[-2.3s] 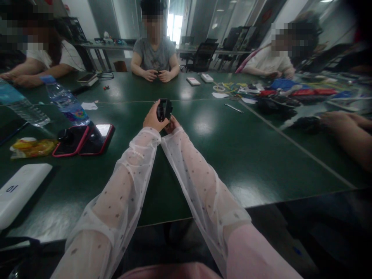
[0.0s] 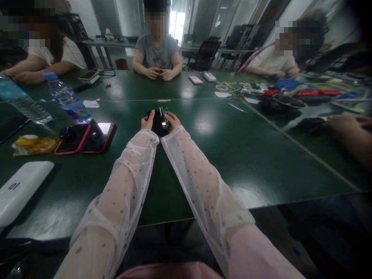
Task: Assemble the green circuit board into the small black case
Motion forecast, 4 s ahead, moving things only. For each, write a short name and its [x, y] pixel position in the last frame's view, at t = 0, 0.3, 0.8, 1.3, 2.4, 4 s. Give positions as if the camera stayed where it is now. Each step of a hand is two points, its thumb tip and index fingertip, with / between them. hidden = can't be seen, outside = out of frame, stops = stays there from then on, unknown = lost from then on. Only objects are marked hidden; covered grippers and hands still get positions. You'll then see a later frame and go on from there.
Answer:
small black case: [157, 122] [156, 122] [156, 123] [140, 122] [143, 121] [157, 130]
green circuit board: [164, 121] [165, 122] [164, 122] [138, 118] [143, 117] hidden
left hand: [154, 109]/[151, 115] [154, 110]/[149, 116] [152, 110]/[149, 115] [130, 115]/[142, 113] [132, 113]/[147, 115] [161, 131]/[155, 122]
right hand: [164, 113]/[167, 112] [162, 114]/[165, 113] [162, 114]/[162, 113] [167, 114]/[164, 112] [167, 114]/[165, 113] [167, 125]/[162, 122]

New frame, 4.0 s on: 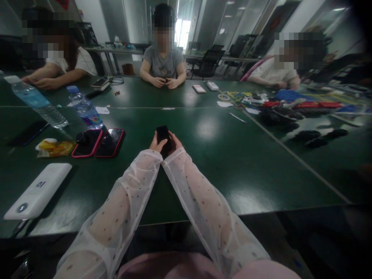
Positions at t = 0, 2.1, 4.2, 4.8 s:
small black case: [163, 138] [158, 137] [151, 137] [153, 137]
green circuit board: hidden [171, 137] [150, 132] [154, 131]
left hand: [167, 139]/[161, 131] [151, 127]/[163, 132] [143, 131]/[154, 130] [145, 130]/[156, 132]
right hand: [172, 134]/[168, 131] [177, 133]/[167, 131] [167, 131]/[165, 128] [163, 134]/[163, 129]

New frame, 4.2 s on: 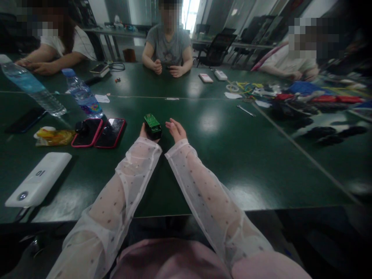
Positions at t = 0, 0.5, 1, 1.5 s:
small black case: [153, 129] [155, 129] [162, 131] [160, 130]
green circuit board: [152, 122] [157, 122] [166, 125] [163, 125]
left hand: [145, 121]/[157, 121] [147, 120]/[159, 123] [157, 119]/[164, 123] unknown
right hand: [171, 122]/[168, 119] [167, 124]/[166, 119] [162, 130]/[166, 118] [163, 130]/[167, 118]

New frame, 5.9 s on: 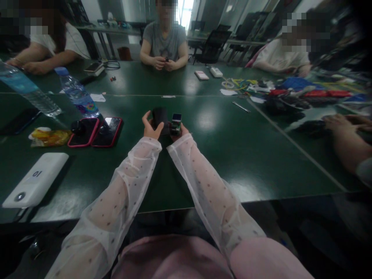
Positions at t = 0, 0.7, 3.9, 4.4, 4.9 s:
small black case: [160, 120] [151, 126] [159, 129] stops
green circuit board: [176, 125] [177, 125] [159, 127] stops
left hand: [164, 123]/[150, 112] [139, 119]/[153, 120] [149, 120]/[163, 121] stops
right hand: [179, 122]/[173, 119] [180, 123]/[174, 121] [167, 121]/[168, 114] [173, 122]/[171, 120] [183, 125]/[181, 123]

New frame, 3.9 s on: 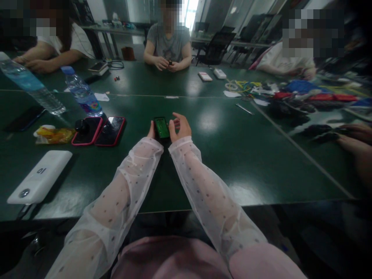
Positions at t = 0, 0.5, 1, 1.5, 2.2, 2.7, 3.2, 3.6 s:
small black case: [162, 129] [160, 129] [161, 129] [162, 129] [166, 131] [171, 128] [169, 126] [159, 120]
green circuit board: [162, 128] [160, 126] [161, 128] [163, 128] hidden hidden hidden [175, 125]
left hand: [152, 121]/[166, 121] [150, 121]/[164, 122] [151, 120]/[165, 122] [154, 117]/[167, 123] [165, 124]/[164, 123] [175, 132]/[162, 118] [174, 132]/[163, 116] [161, 124]/[156, 114]
right hand: [171, 122]/[172, 115] [176, 123]/[175, 121] [186, 126]/[184, 124] [184, 126]/[182, 124] [171, 125]/[170, 123] [177, 124]/[171, 122] stops

